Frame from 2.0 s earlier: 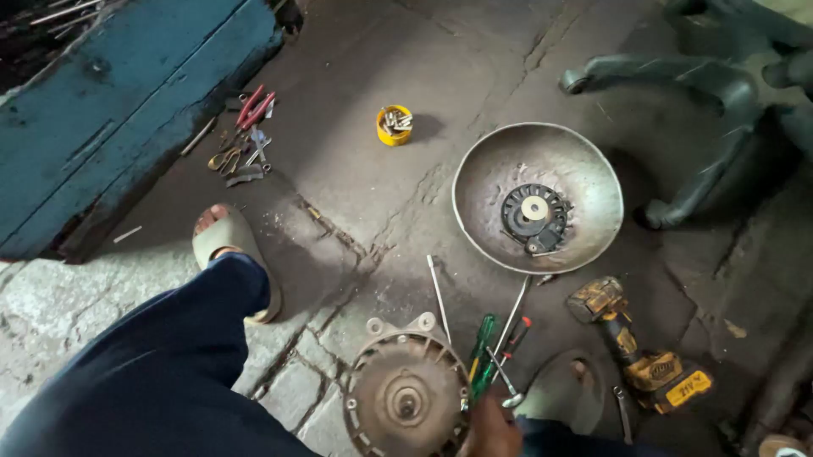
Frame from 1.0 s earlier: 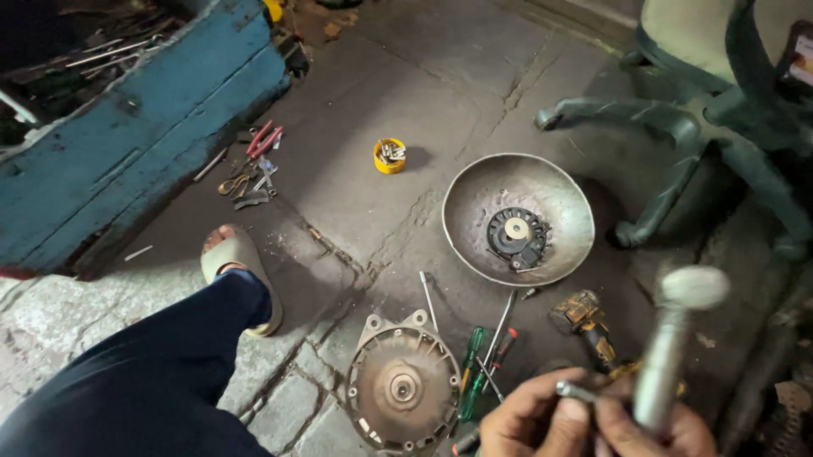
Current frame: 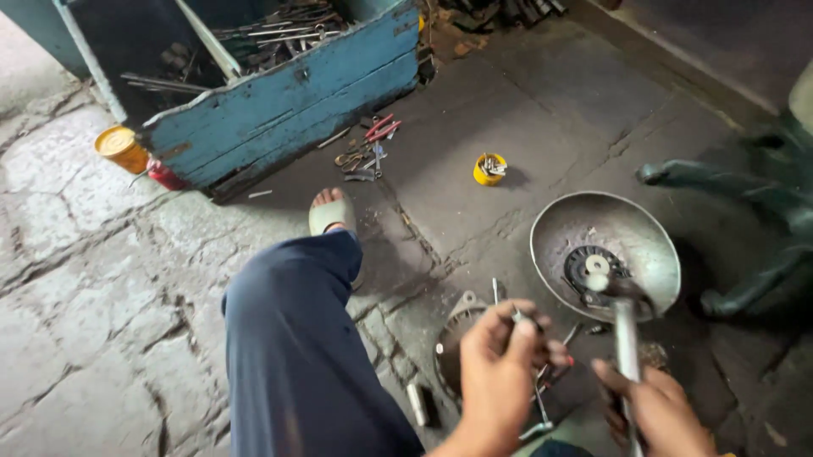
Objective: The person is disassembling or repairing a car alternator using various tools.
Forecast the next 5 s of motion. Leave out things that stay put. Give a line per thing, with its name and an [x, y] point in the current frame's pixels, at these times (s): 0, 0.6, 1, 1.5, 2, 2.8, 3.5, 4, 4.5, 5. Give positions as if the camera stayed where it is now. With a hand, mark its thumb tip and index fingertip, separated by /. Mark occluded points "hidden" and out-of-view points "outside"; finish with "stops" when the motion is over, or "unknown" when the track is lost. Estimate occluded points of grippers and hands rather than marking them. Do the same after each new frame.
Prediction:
steel claw hammer: [626, 340] [544, 365] [545, 412] [545, 412] hidden hidden hidden hidden hidden hidden
small chrome socket: [523, 320] [378, 223] [435, 275] hidden hidden hidden hidden hidden hidden hidden
short thin steel pin: hidden hidden hidden hidden hidden hidden [481, 160] [440, 165] stops
left hand: [525, 324]/[532, 310] [384, 234]/[385, 221] [433, 278]/[433, 273] unknown
right hand: [601, 369]/[609, 385] [537, 379]/[545, 391] [509, 298]/[522, 312] [485, 181]/[491, 175] [486, 175]/[492, 165] [491, 186]/[490, 180] [492, 181]/[499, 169] [501, 171]/[498, 165] [501, 169]/[497, 163] [493, 186]/[491, 176]

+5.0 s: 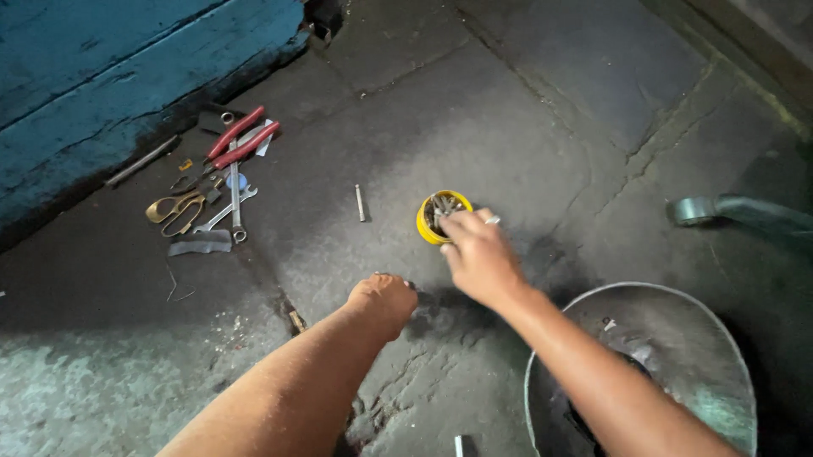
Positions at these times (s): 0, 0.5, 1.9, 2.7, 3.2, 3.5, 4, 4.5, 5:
knurled steel pin punch: hidden hidden [450, 207] [452, 206] [449, 204] [467, 201] [697, 393] hidden hidden
left hand: [388, 324]/[397, 308] [386, 322]/[395, 310] [382, 320]/[392, 305] [380, 320]/[389, 307] [380, 319]/[389, 304] [380, 311]/[389, 302] [499, 410]/[499, 381] unknown
right hand: [449, 243]/[446, 223] [478, 230]/[487, 218] [454, 194]/[456, 196] [456, 189]/[455, 194] [440, 181]/[454, 200] [488, 189]/[490, 192] [799, 430]/[752, 387] outside outside

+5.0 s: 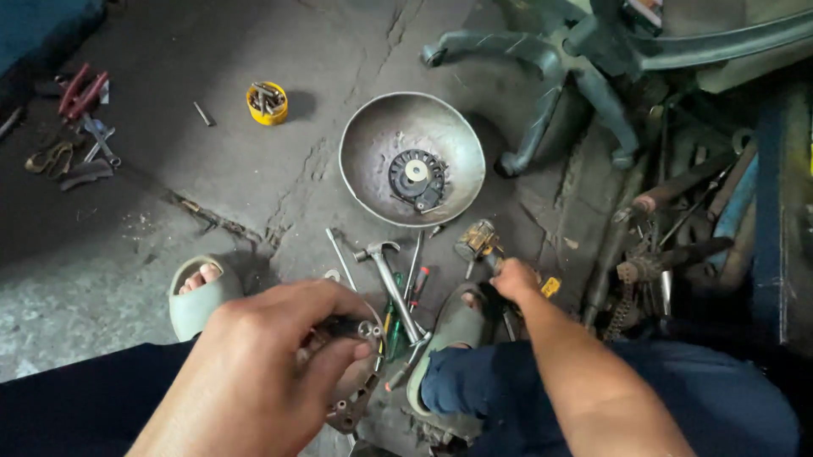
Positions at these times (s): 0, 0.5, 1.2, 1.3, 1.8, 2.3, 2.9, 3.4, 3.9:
small chrome socket: [366, 330] [414, 334] [442, 324] [440, 326] [448, 329] [432, 306] [428, 303] hidden hidden
knurled steel pin punch: hidden hidden [570, 269] [548, 282] [501, 337] [469, 281] [440, 268] [422, 281] hidden
left hand: [363, 355]/[366, 314] [413, 346]/[419, 310] [439, 342]/[430, 311] [437, 344]/[431, 315] [444, 346]/[436, 319] [426, 326]/[434, 306] [402, 286]/[427, 234] [394, 256]/[441, 234] [360, 238]/[422, 246]
right hand: [494, 279]/[494, 279] [458, 263]/[475, 259] [620, 288]/[609, 246] [568, 288]/[566, 251] [523, 369]/[503, 291] [473, 288]/[474, 205] [456, 288]/[454, 223] [442, 271]/[413, 238] [415, 266]/[389, 234]

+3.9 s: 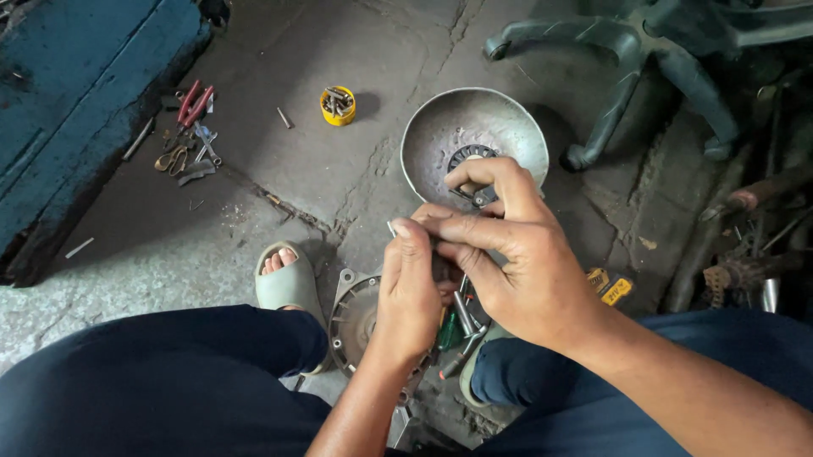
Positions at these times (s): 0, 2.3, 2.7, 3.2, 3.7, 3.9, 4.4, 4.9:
steel claw hammer: [462, 312] [602, 249] [482, 294] [468, 360] stops
small chrome socket: hidden hidden hidden [417, 266] [449, 263] [470, 269] hidden hidden
knurled steel pin punch: hidden [497, 269] [413, 237] [407, 244] [400, 252] [389, 253] [401, 168] [373, 99]
left hand: [402, 218]/[463, 231] [521, 268]/[500, 285] [457, 223]/[449, 255] [327, 207]/[348, 247] [328, 213]/[383, 223] [324, 214]/[376, 217] [357, 187]/[327, 169] [254, 143]/[247, 142]
right hand: [452, 246]/[427, 214] [567, 331]/[567, 304] [486, 289]/[482, 303] [457, 266]/[453, 263] [446, 274]/[447, 251] [496, 269]/[485, 255] [421, 175]/[416, 191] [375, 109]/[376, 125]

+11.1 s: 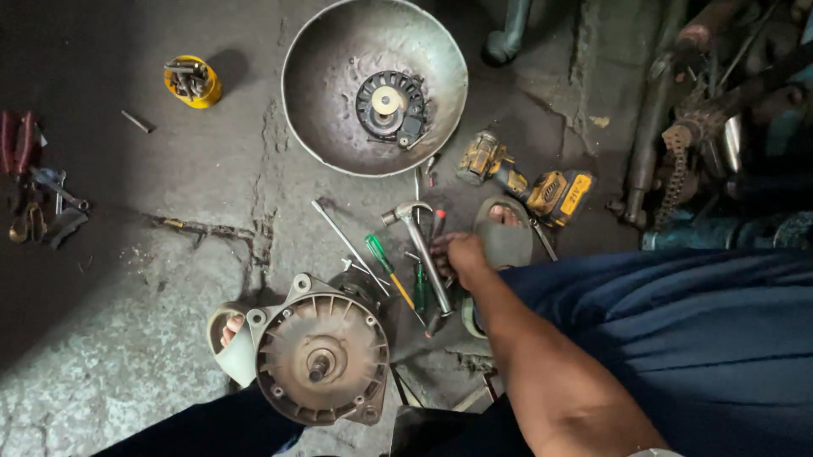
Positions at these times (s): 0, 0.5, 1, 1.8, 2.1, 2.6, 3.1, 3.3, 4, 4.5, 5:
small chrome socket: hidden hidden [3, 276] outside outside [3, 268] outside outside outside [73, 280] hidden
ratchet wrench with extension bar: hidden hidden [452, 252] [451, 36] [358, 134] [292, 95] [327, 65] [256, 41] [307, 56] [394, 137] [254, 228]
left hand: [1, 296]/[20, 288] outside/[14, 310] outside outside [47, 277]/[26, 224] [18, 264]/outside outside outside [20, 302]/outside [68, 301]/[13, 267] [231, 260]/[245, 211]
right hand: [447, 246]/[441, 247] [453, 265]/[457, 264] [453, 265]/[455, 264] outside/[440, 145] [433, 28]/[409, 174] outside/[276, 153] outside/[395, 155] unknown

